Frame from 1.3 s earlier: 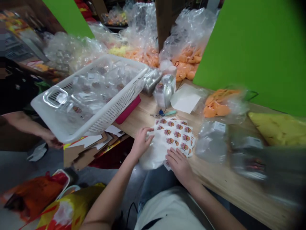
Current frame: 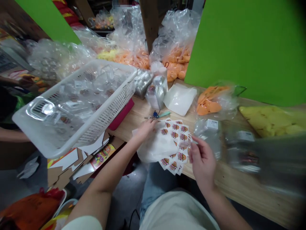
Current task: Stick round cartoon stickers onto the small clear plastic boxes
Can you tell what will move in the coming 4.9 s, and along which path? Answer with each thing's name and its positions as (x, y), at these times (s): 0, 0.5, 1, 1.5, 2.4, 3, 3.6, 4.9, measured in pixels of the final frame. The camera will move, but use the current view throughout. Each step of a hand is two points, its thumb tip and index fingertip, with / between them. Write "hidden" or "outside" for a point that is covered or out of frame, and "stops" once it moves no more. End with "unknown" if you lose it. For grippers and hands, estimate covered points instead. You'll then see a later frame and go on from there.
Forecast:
mostly used white sticker sheet: (156, 151) (154, 142) (154, 142) (154, 142) (154, 142) (155, 142) (155, 159) (186, 120)
small clear plastic box: (209, 135) (209, 135) (210, 138) (208, 138) (217, 144) (246, 147) stops
round cartoon sticker: (193, 144) (201, 161) (206, 143) (204, 143) (215, 152) (252, 158) stops
right hand: (194, 148)/(192, 139) (215, 165)/(215, 147) (219, 140)/(217, 129) (217, 140)/(216, 130) (222, 168)/(229, 147) (222, 169)/(218, 155) (180, 170)/(172, 165) unknown

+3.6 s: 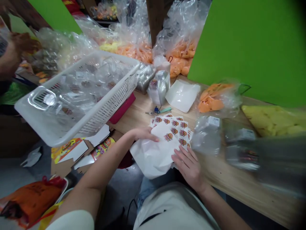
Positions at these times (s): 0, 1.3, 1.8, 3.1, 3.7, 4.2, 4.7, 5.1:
mostly used white sticker sheet: (155, 152) (185, 116) (187, 94) (183, 97) stops
round cartoon sticker: (168, 137) hidden (251, 137) (215, 152) (213, 155) (219, 158) (213, 139) (209, 139)
left hand: (160, 141)/(161, 138) (180, 100)/(177, 93) (192, 86)/(193, 83) (218, 160)/(208, 136) (218, 164)/(208, 138) (224, 166)/(217, 139) (213, 151)/(211, 129) (211, 149)/(209, 129)

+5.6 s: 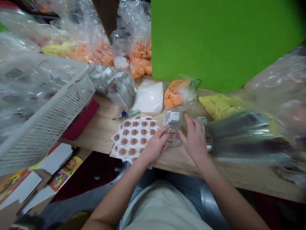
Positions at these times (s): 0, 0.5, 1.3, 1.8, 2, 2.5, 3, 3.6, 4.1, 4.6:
sheet full of cartoon stickers: (134, 139) (134, 139) (134, 141) (131, 146) (132, 145) (132, 143) (130, 142) (126, 141) (128, 139) (128, 139)
small clear plastic box: (174, 128) (175, 130) (203, 133) stops
round cartoon sticker: (173, 134) (177, 138) (206, 139) stops
round cartoon sticker: hidden hidden hidden hidden hidden hidden (133, 161) (137, 153) (177, 132) (173, 134)
left hand: (170, 143)/(174, 138) (170, 143)/(171, 138) (118, 152)/(114, 148) (123, 167)/(128, 165) (127, 167)/(131, 167) (130, 166)/(130, 170) (131, 167)/(134, 166) (126, 160)/(130, 156) (173, 147)/(167, 127) (172, 144)/(170, 129)
right hand: (179, 131)/(183, 118) (179, 150)/(183, 128) (143, 164)/(139, 151) (145, 161)/(138, 155) (134, 169)/(130, 166) (135, 168)/(129, 164) (134, 166)/(130, 165) (144, 164)/(139, 155) (181, 129)/(184, 120) (178, 130)/(182, 121)

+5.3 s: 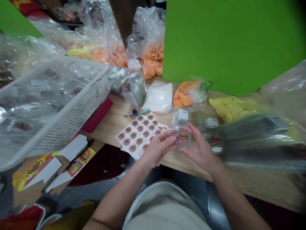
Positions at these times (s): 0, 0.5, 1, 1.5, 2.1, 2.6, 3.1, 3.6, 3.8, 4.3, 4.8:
sheet full of cartoon stickers: (139, 134) (141, 137) (141, 139) (144, 138) (147, 139) stops
small clear plastic box: (182, 130) (209, 136) (212, 134) (212, 134) (212, 134) (212, 134) (212, 134) (212, 134) (212, 134) (212, 134) hidden
small clear plastic box: hidden (180, 128) (180, 128) (180, 128) (180, 128) (181, 128) (181, 128) (180, 127) (183, 129) (200, 141) (210, 135)
round cartoon sticker: (183, 137) (215, 142) (216, 141) (216, 141) (216, 141) (216, 141) (216, 141) (216, 141) (216, 141) hidden hidden
round cartoon sticker: hidden hidden hidden (140, 150) (162, 145) (183, 133) (182, 134) (180, 131) (183, 136) (201, 151) (214, 141)
left hand: (174, 138)/(174, 134) (137, 150)/(132, 149) (134, 160)/(133, 160) (136, 162)/(138, 156) (155, 145)/(157, 145) (181, 144)/(176, 124) (179, 144)/(182, 132) (172, 138)/(171, 131) (173, 136)/(173, 131) (195, 150)/(192, 152) (125, 155)/(123, 153)
right hand: (181, 147)/(189, 124) (216, 148)/(213, 133) (141, 162)/(135, 159) (139, 151)/(136, 152) (164, 150)/(167, 136) (187, 128)/(189, 120) (185, 129)/(188, 121) (181, 139)/(187, 121) (183, 145)/(185, 128) (202, 167)/(213, 145) (208, 146)/(206, 133)

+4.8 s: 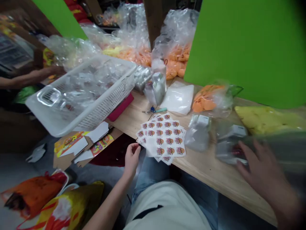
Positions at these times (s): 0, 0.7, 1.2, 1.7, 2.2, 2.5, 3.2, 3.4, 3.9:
sheet full of cartoon stickers: (164, 138) (159, 145) (163, 143) (158, 143) stops
small clear plastic box: (198, 132) (198, 132) (198, 132) (198, 132) (198, 132) (198, 131) (199, 131) (199, 131) (212, 142)
round cartoon sticker: hidden hidden (150, 145) (164, 133) (202, 140) (196, 136) (197, 137) (197, 137) (210, 151)
left hand: (141, 145)/(139, 144) (145, 156)/(146, 153) (150, 151)/(152, 151) (152, 141)/(155, 138) (193, 145)/(191, 131) (198, 144)/(197, 123) (197, 144)/(200, 140) (196, 144)/(200, 140) (209, 146)/(207, 140)
right hand: (230, 155)/(229, 140) (146, 152)/(143, 148) (151, 147)/(147, 145) (167, 138)/(164, 134) (207, 139)/(210, 132) (205, 131)/(209, 122) (204, 133)/(206, 122) (206, 136)/(218, 121) (211, 159)/(216, 138)

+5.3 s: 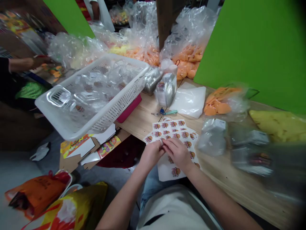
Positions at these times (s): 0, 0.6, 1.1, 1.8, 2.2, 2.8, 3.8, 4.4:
sheet full of cartoon stickers: (173, 153) (175, 151) (175, 150) (171, 143) (171, 143) (171, 143) (171, 143) (173, 146)
small clear plastic box: (213, 136) (213, 136) (213, 136) (213, 136) (216, 136) (216, 135) (244, 146) (266, 153)
round cartoon sticker: hidden hidden (166, 136) (192, 140) (223, 140) (219, 140) (245, 155) (274, 162)
left hand: (163, 149)/(162, 152) (167, 146)/(165, 150) (167, 142)/(164, 145) (192, 143)/(187, 136) (217, 152)/(218, 132) (215, 151)/(219, 137) (238, 155)/(231, 152) (150, 139)/(148, 137)
right hand: (166, 147)/(161, 141) (170, 144)/(165, 141) (170, 139)/(165, 136) (197, 154)/(200, 141) (230, 138)/(232, 130) (224, 137)/(224, 127) (237, 165)/(244, 142) (194, 159)/(194, 144)

